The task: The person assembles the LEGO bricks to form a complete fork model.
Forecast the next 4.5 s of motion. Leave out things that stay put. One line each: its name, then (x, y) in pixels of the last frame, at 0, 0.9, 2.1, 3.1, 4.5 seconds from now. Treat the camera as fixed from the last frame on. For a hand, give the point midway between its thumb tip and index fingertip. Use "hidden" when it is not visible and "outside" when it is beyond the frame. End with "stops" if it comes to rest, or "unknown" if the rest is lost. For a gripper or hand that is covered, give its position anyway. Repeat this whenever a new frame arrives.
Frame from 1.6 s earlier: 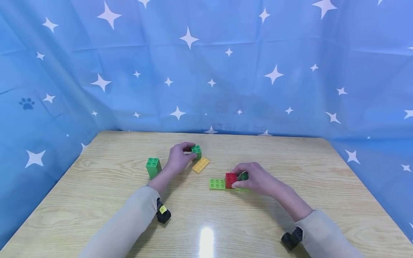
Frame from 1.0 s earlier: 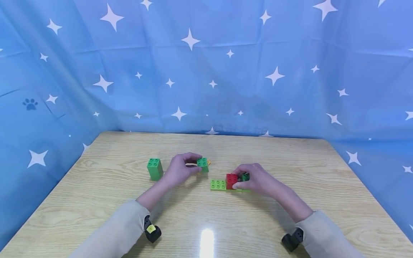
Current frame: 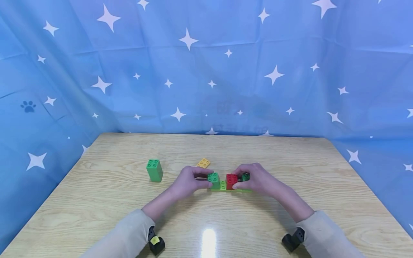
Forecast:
yellow LEGO plate: (203, 165) (203, 165) (203, 165) (202, 167) (216, 186)
left hand: (218, 179) (219, 180) (222, 178) (204, 169) (213, 186)

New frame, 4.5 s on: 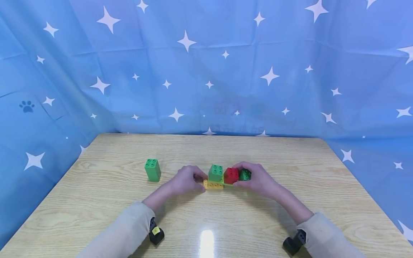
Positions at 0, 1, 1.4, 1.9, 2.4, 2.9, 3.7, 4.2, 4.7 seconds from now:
small green LEGO brick: (216, 173) (202, 173) (199, 176) (200, 176) (200, 175) (200, 175) (199, 174) (197, 177) (197, 177)
lime LEGO plate with red and green bricks: (231, 177) (217, 177) (215, 178) stops
left hand: (211, 185) (213, 175) (216, 178) (217, 179) (217, 179) (216, 178) (215, 176) (194, 162) (156, 158)
right hand: (238, 178) (222, 178) (220, 179) (221, 180) (221, 180) (221, 181) (221, 180) stops

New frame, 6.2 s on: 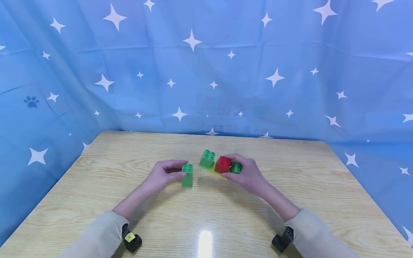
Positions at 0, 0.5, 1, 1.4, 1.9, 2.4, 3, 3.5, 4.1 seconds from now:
small green LEGO brick: (207, 158) (207, 154) (207, 155) (206, 156) (205, 156) (203, 160) (200, 162) stops
tall green LEGO block: (187, 176) (202, 178) (213, 180) stops
left hand: (191, 168) (206, 171) (217, 174) (219, 175) (212, 156) (219, 163) (217, 166) stops

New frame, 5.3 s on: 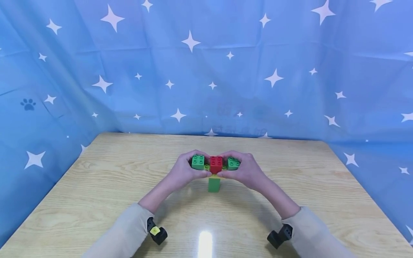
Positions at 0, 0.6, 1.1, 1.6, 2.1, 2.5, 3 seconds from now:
small green LEGO brick: (198, 162) (199, 162) (198, 162) (199, 163) (199, 164) (199, 151) (201, 151)
lime LEGO plate with red and green bricks: (216, 166) (216, 165) (216, 165) (216, 166) (216, 166) (215, 155) (216, 154)
yellow LEGO plate: (215, 176) (215, 177) (215, 176) (215, 177) (216, 177) (215, 166) (216, 164)
left hand: (216, 166) (217, 166) (216, 165) (206, 159) (201, 162) (201, 151) (202, 153)
right hand: (223, 166) (223, 166) (223, 166) (239, 163) (244, 165) (241, 156) (239, 156)

